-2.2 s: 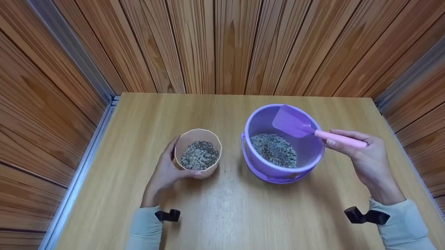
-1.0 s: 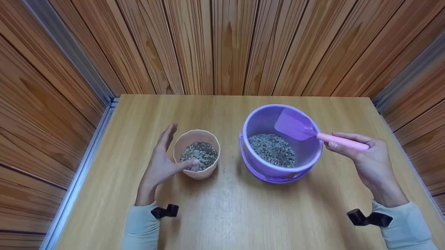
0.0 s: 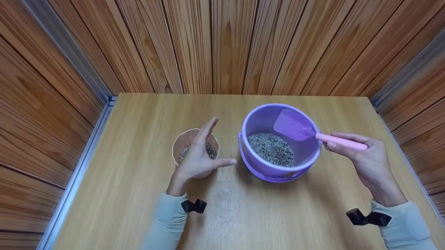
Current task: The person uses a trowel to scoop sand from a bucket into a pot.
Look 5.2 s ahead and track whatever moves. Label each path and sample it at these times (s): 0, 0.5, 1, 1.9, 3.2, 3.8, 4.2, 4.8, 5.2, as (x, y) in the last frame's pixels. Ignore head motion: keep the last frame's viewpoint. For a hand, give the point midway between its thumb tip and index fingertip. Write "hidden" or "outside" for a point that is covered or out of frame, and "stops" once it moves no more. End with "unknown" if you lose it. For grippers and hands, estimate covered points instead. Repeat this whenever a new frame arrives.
purple trowel with pink handle: (314, 135) (311, 136) (311, 136) (305, 138) (289, 141) (288, 140) (287, 141) (284, 143) (283, 143)
left hand: (229, 139) (249, 142) (256, 142) stops
right hand: (333, 140) (330, 141) (331, 141) (315, 140) (301, 141) (299, 140) (299, 139) (295, 142) (292, 143)

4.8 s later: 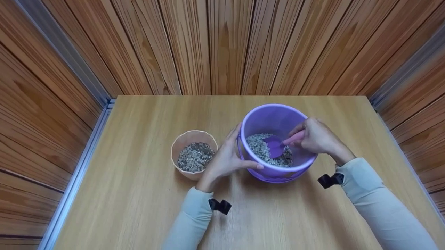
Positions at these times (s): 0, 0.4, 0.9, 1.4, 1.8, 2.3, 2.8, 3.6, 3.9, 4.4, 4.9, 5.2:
purple trowel with pink handle: (283, 143) (282, 144) (279, 146) (278, 145) (277, 146) (278, 146) (277, 145) (284, 142) (288, 139) (300, 133) (308, 129) (308, 130)
right hand: (294, 142) (291, 144) (288, 145) (286, 145) (286, 147) (285, 146) (286, 146) (298, 141) (304, 140) (317, 136) (327, 133) (327, 133)

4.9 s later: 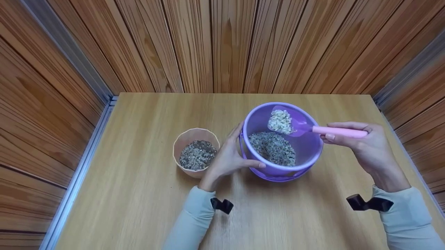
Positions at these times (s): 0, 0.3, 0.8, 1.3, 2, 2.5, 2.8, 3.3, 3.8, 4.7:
purple trowel with pink handle: (311, 128) (311, 129) (312, 129) (312, 129) (311, 129) (311, 128) (311, 129) (311, 128) (307, 128) (284, 128)
right hand: (330, 132) (331, 132) (332, 133) (332, 132) (331, 131) (332, 131) (332, 131) (331, 131) (327, 132) (303, 131)

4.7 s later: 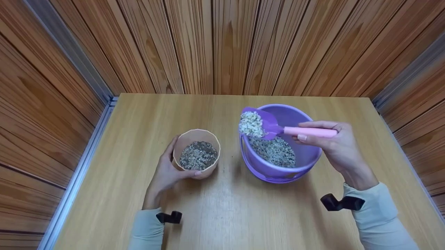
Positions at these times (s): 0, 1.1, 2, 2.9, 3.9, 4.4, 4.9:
purple trowel with pink handle: (282, 130) (249, 135) (232, 137) (225, 139) (223, 143) stops
right hand: (302, 133) (267, 137) (247, 138) (237, 140) (232, 146) stops

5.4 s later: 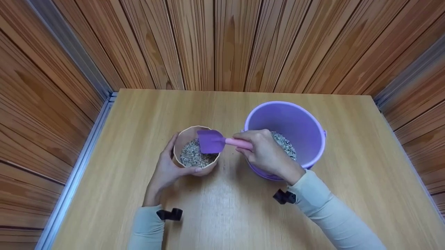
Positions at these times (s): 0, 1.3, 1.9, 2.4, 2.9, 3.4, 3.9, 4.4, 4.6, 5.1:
purple trowel with pink handle: (225, 140) (246, 135) (271, 132) (280, 131) (282, 131) (284, 132) (286, 132) (291, 134) stops
right hand: (237, 144) (264, 139) (290, 136) (298, 135) (299, 136) (302, 136) (302, 137) (307, 137) (307, 136) (303, 138)

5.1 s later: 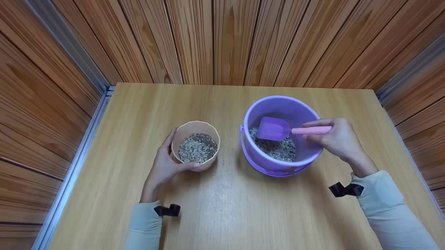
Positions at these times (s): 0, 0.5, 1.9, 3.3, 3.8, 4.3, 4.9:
purple trowel with pink handle: (291, 131) (289, 133) (302, 137) (295, 138) (289, 140) stops
right hand: (304, 133) (302, 135) (312, 136) (303, 137) (300, 139) stops

